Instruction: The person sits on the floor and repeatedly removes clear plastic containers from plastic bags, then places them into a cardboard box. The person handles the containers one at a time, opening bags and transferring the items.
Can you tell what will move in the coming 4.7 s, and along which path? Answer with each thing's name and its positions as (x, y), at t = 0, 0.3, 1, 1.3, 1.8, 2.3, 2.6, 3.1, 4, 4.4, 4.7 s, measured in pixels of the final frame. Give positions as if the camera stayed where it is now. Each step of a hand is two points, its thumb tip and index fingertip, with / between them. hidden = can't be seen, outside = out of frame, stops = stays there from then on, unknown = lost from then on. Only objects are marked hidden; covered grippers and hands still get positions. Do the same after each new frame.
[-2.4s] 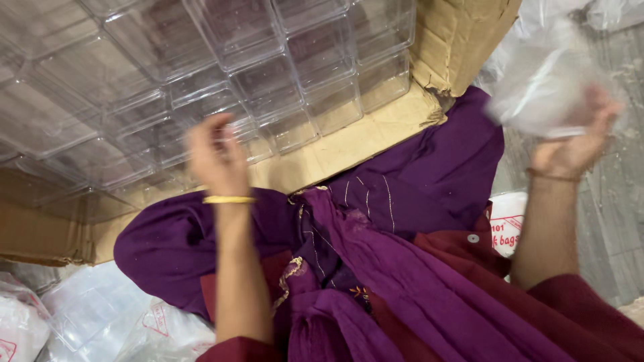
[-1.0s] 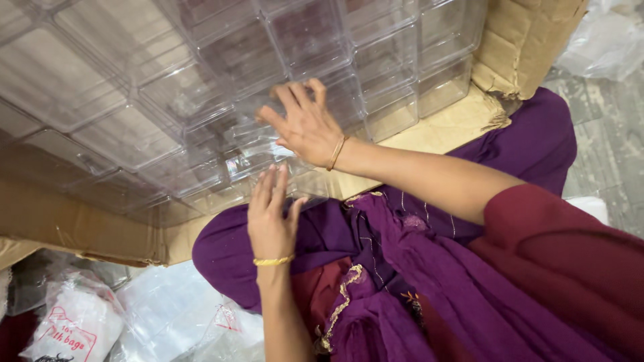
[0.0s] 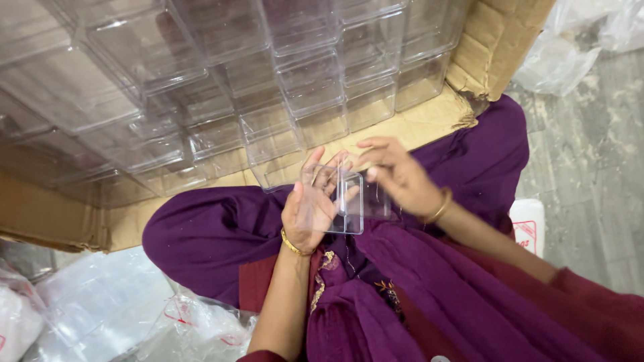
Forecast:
clear plastic container: (340, 199) (346, 194) (342, 200) (342, 188) (312, 170) stops
clear plastic container: hidden hidden hidden hidden hidden hidden hidden hidden (381, 194) (379, 206) (391, 221)
left hand: (295, 182)/(319, 147) (314, 180)/(330, 152) (333, 186)/(339, 152) (320, 171)/(317, 137) (306, 98)/(269, 76) (339, 157)/(293, 143) (329, 180)/(286, 146) (292, 138)/(252, 100) (336, 191)/(371, 166) (340, 195)/(363, 169) (342, 200)/(375, 180)
right hand: (374, 172)/(362, 160) (362, 223)/(361, 151) (357, 239)/(347, 158) (352, 223)/(357, 146) (427, 58)/(490, 6) (452, 99)/(467, 65) (426, 127)/(461, 85) (463, 30)/outside (397, 205)/(390, 153) (387, 234)/(407, 150) (418, 191)/(421, 166)

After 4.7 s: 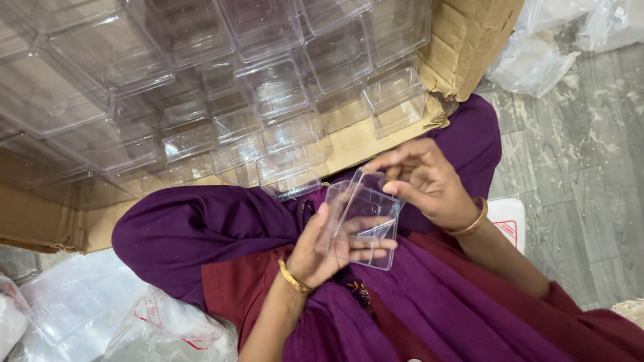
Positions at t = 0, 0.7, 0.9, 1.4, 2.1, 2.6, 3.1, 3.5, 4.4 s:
clear plastic container: (360, 221) (351, 205) (350, 209) (355, 212) (370, 129) (391, 112) stops
printed packet of milk bags: (173, 330) (173, 330) (173, 330) (173, 330) (173, 330) (173, 330) (224, 302) (220, 290) (229, 295)
left hand: (317, 201)/(355, 181) (321, 194)/(339, 176) (327, 195)/(340, 176) (334, 198)/(349, 179) (257, 255)/(223, 223) (175, 343)/(102, 316) (208, 294)/(195, 264) (277, 256)/(280, 227) (245, 307)/(255, 298)
right hand: (394, 191)/(396, 166) (375, 236)/(378, 152) (372, 251)/(370, 156) (377, 258)/(369, 165) (350, 169)/(394, 96) (361, 138)/(374, 92) (352, 173)/(342, 162) (299, 228)/(290, 213) (284, 255)/(284, 247)

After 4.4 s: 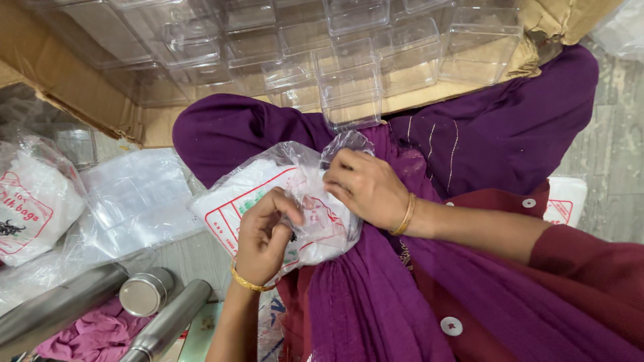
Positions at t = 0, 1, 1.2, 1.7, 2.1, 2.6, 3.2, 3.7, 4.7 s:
printed packet of milk bags: (277, 209) (277, 208) (279, 208) (280, 217) (261, 255) (219, 248) stops
bunch of thin white plastic bags: hidden hidden hidden (372, 192) (525, 62) (308, 216) (322, 213) (343, 198) (338, 211)
left hand: (285, 228)/(296, 221) (297, 229)/(314, 187) (300, 228)/(318, 183) (344, 207)/(340, 177) (268, 254)/(261, 225) (290, 175)/(289, 168) (315, 169)/(315, 153) (323, 149)/(319, 148) (323, 138)/(316, 139)
right hand: (328, 188)/(330, 180) (346, 211)/(340, 193) (339, 209)/(331, 183) (389, 184)/(384, 178) (562, 110)/(554, 79) (292, 301)/(275, 280) (350, 175)/(352, 170) (373, 157)/(361, 148) (395, 115)/(392, 118)

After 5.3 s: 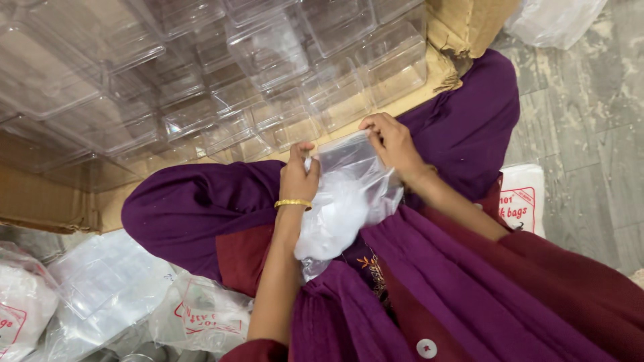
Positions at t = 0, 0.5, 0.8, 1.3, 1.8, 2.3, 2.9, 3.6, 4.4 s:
clear plastic container: (347, 161) (452, 122) (555, 18) (566, 21) (566, 21) (566, 21) (566, 21) hidden hidden
bunch of thin white plastic bags: (330, 219) (360, 203) (361, 191) (362, 196) (362, 202) (354, 183) (335, 203) (364, 172) (347, 206)
thin plastic bag: (357, 176) (450, 134) (554, 19) (563, 16) (563, 16) (563, 16) (563, 16) hidden hidden
clear plastic container: (394, 68) (394, 68) (394, 68) (394, 68) (394, 68) (397, 74) (412, 145) (562, 2) (551, 23)
thin plastic bag: hidden hidden hidden hidden (395, 154) (409, 134) (419, 164) (559, 8) (553, 20)
left hand: (314, 157)/(311, 146) (367, 134)/(369, 132) (337, 125)/(359, 132) (361, 144)/(354, 144) (346, 130)/(350, 145) (366, 117)/(362, 87) (367, 127)/(371, 116) (375, 114)/(382, 110) (338, 154)/(331, 164)
right hand: (371, 131)/(365, 125) (498, 104)/(475, 95) (594, 20)/(585, 15) (391, 143)/(386, 136) (452, 115)/(442, 146) (445, 87)/(432, 64) (444, 112)/(406, 127) (585, 3)/outside (467, 137)/(450, 153)

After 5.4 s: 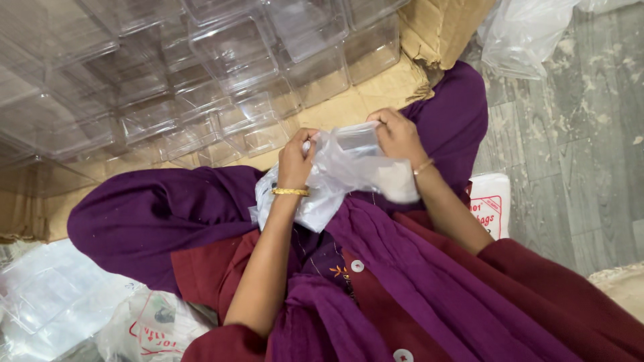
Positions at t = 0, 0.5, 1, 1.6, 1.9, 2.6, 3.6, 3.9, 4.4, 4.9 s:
bunch of thin white plastic bags: (307, 201) (353, 212) (358, 208) (339, 231) (295, 228) (309, 205) (338, 183) (336, 192) (266, 237) (256, 202)
clear plastic container: (354, 146) (507, 82) (507, 47) (507, 47) (507, 47) (507, 47) hidden hidden hidden hidden
thin plastic bag: (367, 166) (518, 82) (509, 49) (509, 49) (509, 49) (509, 49) hidden hidden hidden hidden
clear plastic container: (252, 126) (252, 126) (252, 126) (252, 126) (252, 126) (328, 167) (522, 45) (522, 61) stops
thin plastic bag: hidden hidden hidden (354, 190) (318, 201) (328, 189) (519, 51) (521, 66) stops
clear plastic container: hidden hidden hidden hidden hidden hidden hidden hidden (219, 144) (251, 135)
thin plastic bag: hidden hidden hidden hidden hidden hidden hidden hidden (303, 208) (262, 171)
left hand: (315, 141)/(317, 134) (348, 142)/(344, 118) (350, 148)/(356, 138) (313, 171)/(319, 177) (258, 162)/(253, 172) (293, 152)/(300, 147) (330, 133)/(337, 124) (329, 140)/(334, 130) (237, 182)/(250, 189) (201, 153)/(195, 147)
right hand: (371, 128)/(367, 124) (567, 94)/(548, 76) (461, 85)/(464, 54) (365, 147)/(352, 155) (345, 123)/(333, 128) (360, 137)/(352, 132) (535, 73)/(544, 62) (356, 152)/(352, 140) (348, 147)/(347, 177) (275, 137)/(249, 119)

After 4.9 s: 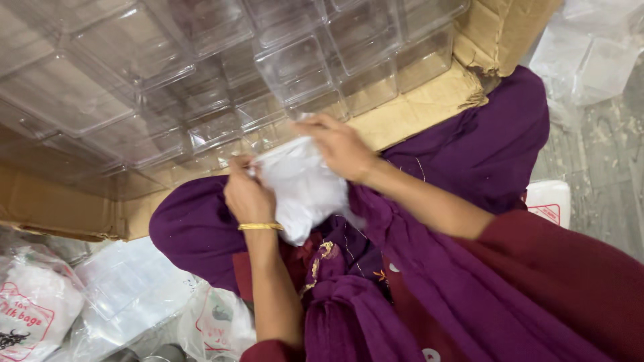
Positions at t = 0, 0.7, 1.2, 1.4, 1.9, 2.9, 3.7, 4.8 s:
bunch of thin white plastic bags: (300, 206) (344, 209) (348, 221) (342, 216) (345, 217) (377, 199) (382, 212) (366, 210)
clear plastic container: (302, 143) (341, 131) (323, 151) (310, 158) (348, 146) (424, 150) (554, 59) (562, 44)
thin plastic bag: (307, 176) (384, 185) (370, 191) (376, 194) (411, 173) (426, 190) (553, 61) (562, 44)
left hand: (251, 160)/(245, 154) (327, 155)/(326, 143) (319, 191)/(296, 179) (310, 190)/(281, 175) (320, 168)/(318, 168) (371, 131)/(371, 120) (384, 142)/(396, 143) (359, 141)/(356, 134)
right hand: (320, 144)/(296, 127) (390, 138)/(380, 112) (378, 165)/(364, 145) (366, 170)/(348, 154) (401, 182)/(389, 147) (447, 163)/(421, 151) (520, 90)/(535, 84) (398, 150)/(399, 146)

